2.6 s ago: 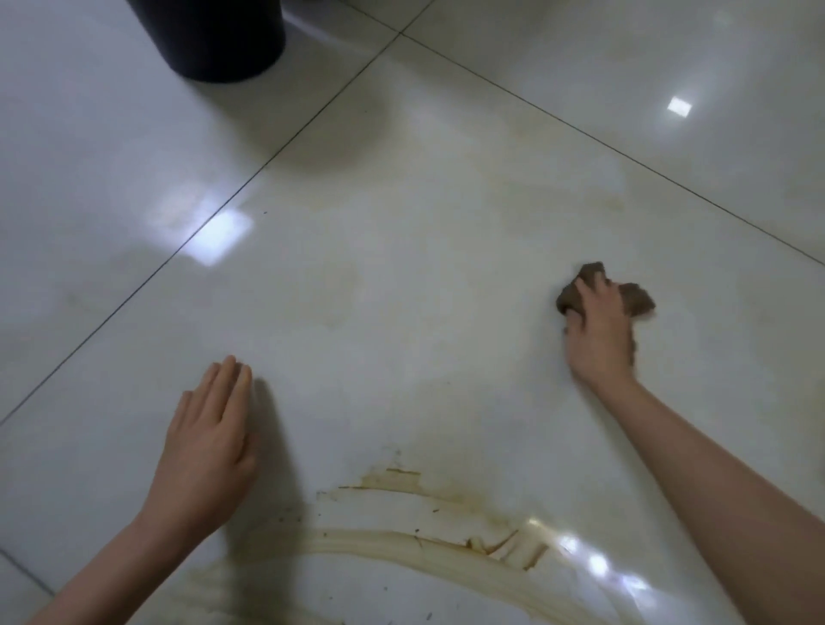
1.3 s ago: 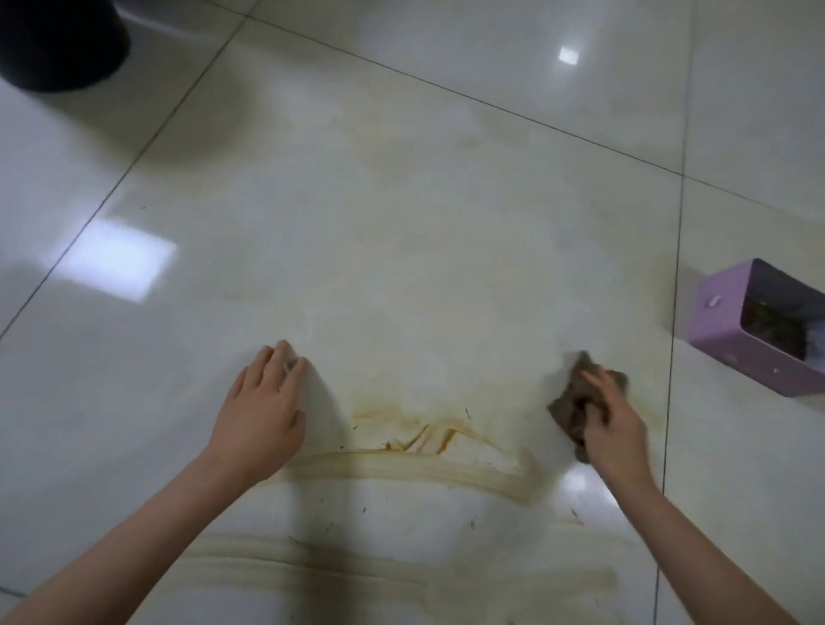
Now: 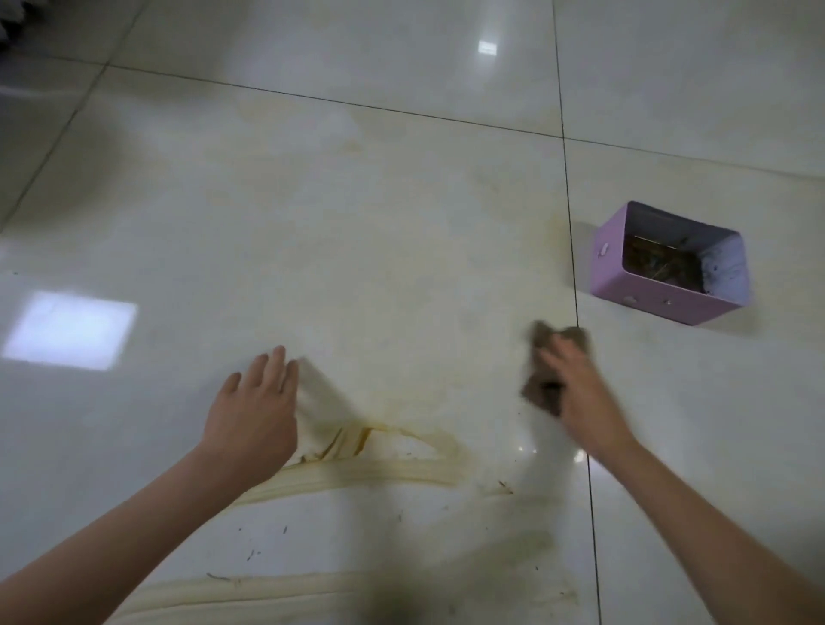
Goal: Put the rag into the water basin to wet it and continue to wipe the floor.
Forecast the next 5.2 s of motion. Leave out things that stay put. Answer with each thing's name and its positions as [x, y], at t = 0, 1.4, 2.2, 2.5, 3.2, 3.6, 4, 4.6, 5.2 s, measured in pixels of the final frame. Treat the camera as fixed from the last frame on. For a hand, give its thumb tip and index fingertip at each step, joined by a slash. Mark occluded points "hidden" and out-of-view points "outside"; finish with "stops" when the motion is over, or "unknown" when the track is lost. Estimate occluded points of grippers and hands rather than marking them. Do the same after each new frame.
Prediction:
brown rag: [552, 369] [515, 435] [467, 429] [411, 434] [279, 411] [302, 504] [341, 424] [752, 265] [743, 195]
left hand: [290, 401]/[296, 347] [294, 437]/[294, 384] [212, 465]/[170, 420] [216, 474]/[174, 426] [165, 462]/[147, 415] [144, 465]/[134, 415] [246, 401]/[248, 356] [705, 268]/[683, 186] [752, 165]/[723, 160]
right hand: [568, 391]/[543, 358] [483, 447]/[474, 401] [427, 451]/[414, 405] [363, 463]/[366, 402] [249, 450]/[223, 404] [324, 562]/[283, 552] [362, 423]/[313, 413] [738, 257]/[764, 214] outside/[782, 174]

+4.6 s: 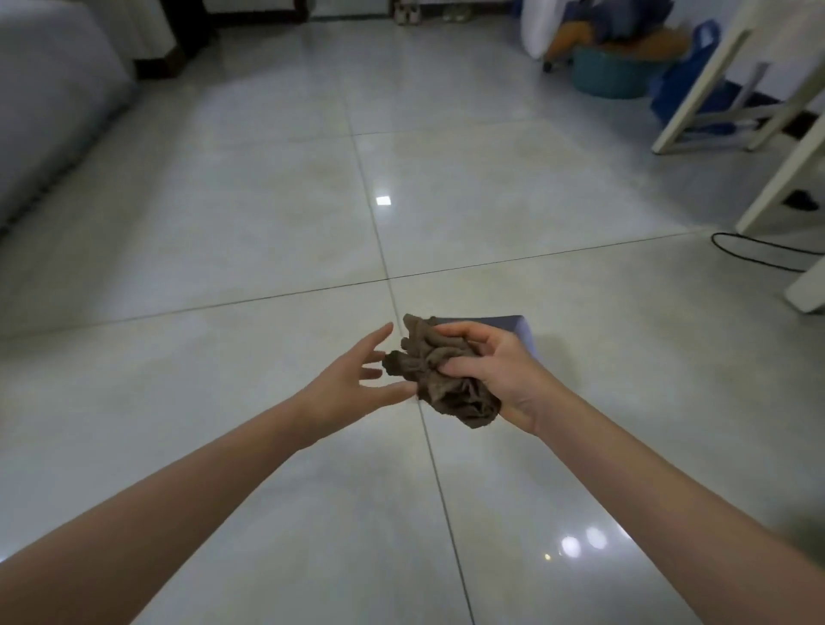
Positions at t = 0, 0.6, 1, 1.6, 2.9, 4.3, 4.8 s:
brown rag: [443, 372] [469, 306] [467, 300] [513, 304] [366, 469] [287, 435] [279, 416]
left hand: [417, 384]/[398, 324] [465, 285]/[453, 284] [423, 276]/[426, 275] [442, 305]/[441, 286] [306, 480]/[310, 475] outside outside/[123, 621]
right hand: [436, 368]/[429, 338] [489, 273]/[492, 283] [531, 282]/[514, 272] [527, 254]/[505, 252] [408, 469]/[388, 472] [269, 462]/[273, 427] [269, 432]/[269, 400]

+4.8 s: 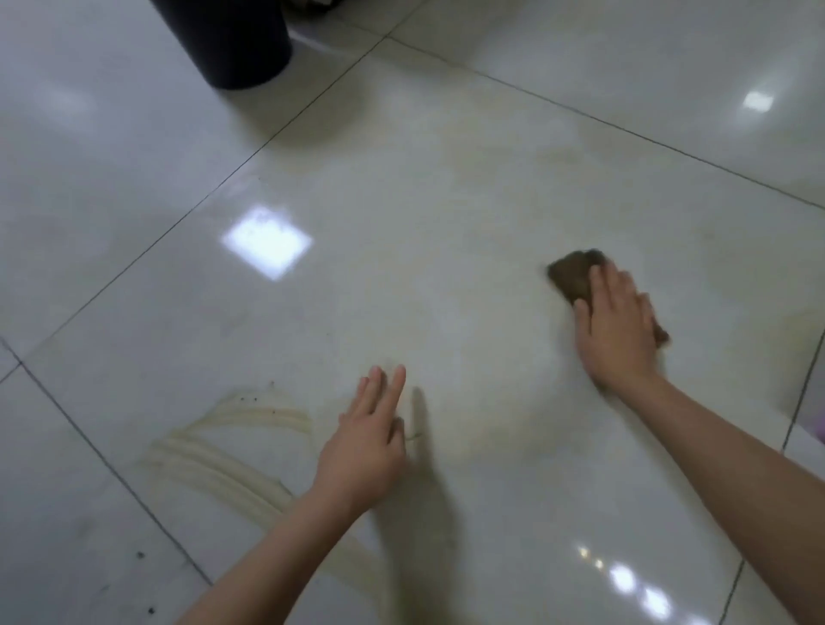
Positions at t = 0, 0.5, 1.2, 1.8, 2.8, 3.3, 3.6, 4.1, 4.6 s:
brown rag: [601, 294] [348, 351] [291, 296] [189, 361] [76, 601] outside [0, 518] [121, 490] outside
left hand: [395, 414]/[400, 358] [137, 511]/[91, 465] [45, 599]/outside outside outside outside outside outside [39, 583]/[8, 543]
right hand: [581, 302]/[600, 269] [359, 367]/[340, 336] [281, 306]/[281, 269] [195, 373]/[175, 340] [102, 606]/[49, 610] outside [16, 520]/outside [131, 483]/[102, 484] [217, 605]/[181, 624]

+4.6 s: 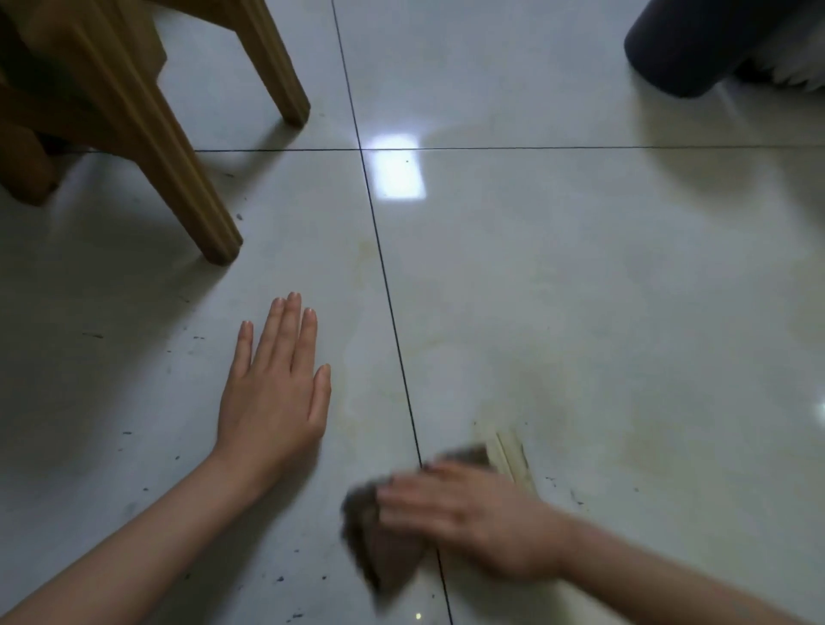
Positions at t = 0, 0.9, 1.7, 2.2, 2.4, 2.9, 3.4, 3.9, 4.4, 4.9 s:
brown rag: [410, 518] [547, 293] [495, 313] [628, 347] [519, 530] [653, 503] [722, 494] [650, 598] outside outside
left hand: [323, 362]/[301, 299] [421, 362]/[394, 301] [410, 366]/[385, 312] [408, 363]/[388, 309] [407, 365]/[385, 310] [401, 364]/[381, 310] [402, 361]/[383, 307] [422, 368]/[429, 326] [534, 500]/[559, 480] [574, 522]/[597, 490]
right hand: [435, 510]/[386, 495] [543, 309]/[546, 269] [509, 335]/[500, 301] [638, 381]/[634, 338] [545, 548]/[521, 509] [648, 536]/[646, 496] [726, 524]/[735, 489] [651, 619]/[651, 569] outside/[595, 618] outside/[620, 608]

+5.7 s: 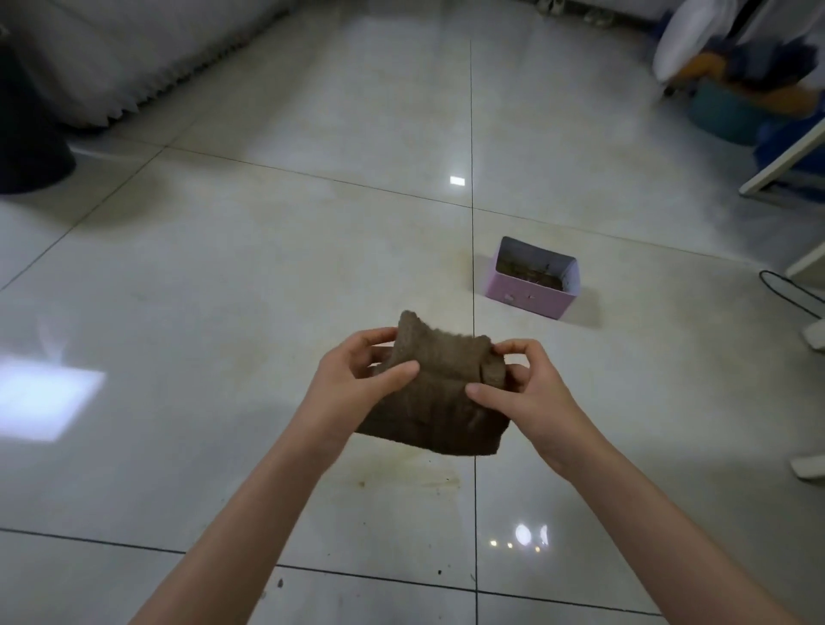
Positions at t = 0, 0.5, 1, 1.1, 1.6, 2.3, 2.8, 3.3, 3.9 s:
brown rag: [436, 389] [376, 409] [348, 399] [342, 392] [337, 350] [318, 314] [319, 323] [325, 261] [324, 429]
left hand: [419, 364]/[406, 332] [401, 366]/[410, 357] [351, 374]/[356, 370] [344, 379]/[350, 375] [252, 382]/[252, 383] [173, 298]/[174, 293] [186, 257]/[186, 245] [176, 252]/[176, 239] [220, 468]/[235, 464]
right hand: [462, 387]/[486, 350] [417, 348]/[406, 352] [374, 355]/[374, 358] [363, 339]/[362, 357] [380, 280]/[374, 286] [437, 225]/[431, 228] [445, 247]/[437, 248] [451, 237]/[441, 234] [429, 454]/[417, 455]

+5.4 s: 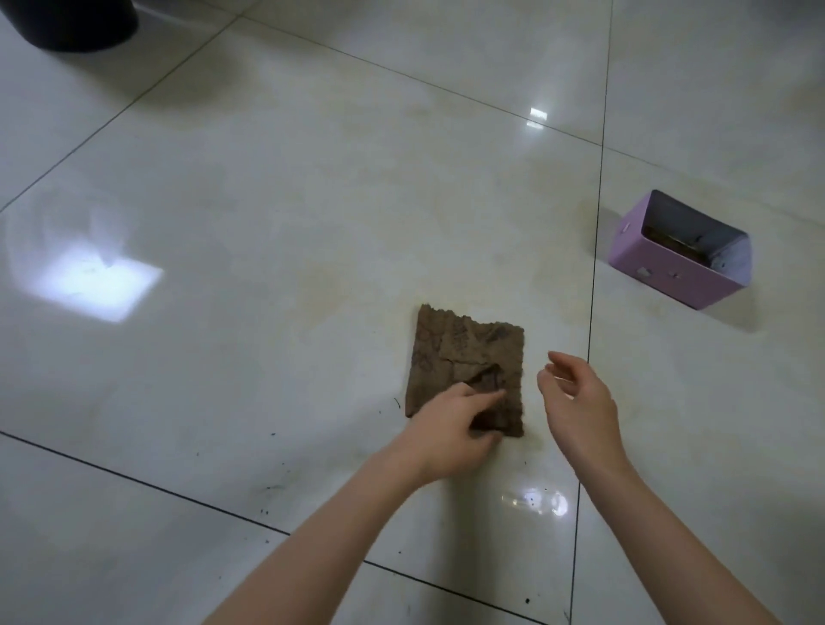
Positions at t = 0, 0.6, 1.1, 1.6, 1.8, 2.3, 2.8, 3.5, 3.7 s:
brown rag: [465, 369] [519, 346] [353, 428] [300, 340] [235, 510] [107, 359] [313, 276] [454, 332] [348, 511]
left hand: [495, 429]/[504, 384] [243, 413]/[200, 357] [240, 411]/[210, 368] [218, 407]/[194, 361] [182, 404]/[174, 359] outside outside [278, 402]/[278, 356] [303, 406]/[306, 361]
right hand: [544, 368]/[545, 350] [507, 345]/[508, 318] [348, 438]/[321, 429] [305, 361]/[297, 334] [259, 525]/[224, 515] [108, 392]/[82, 351] [304, 295]/[294, 271] [453, 354]/[449, 323] [368, 557]/[329, 526]

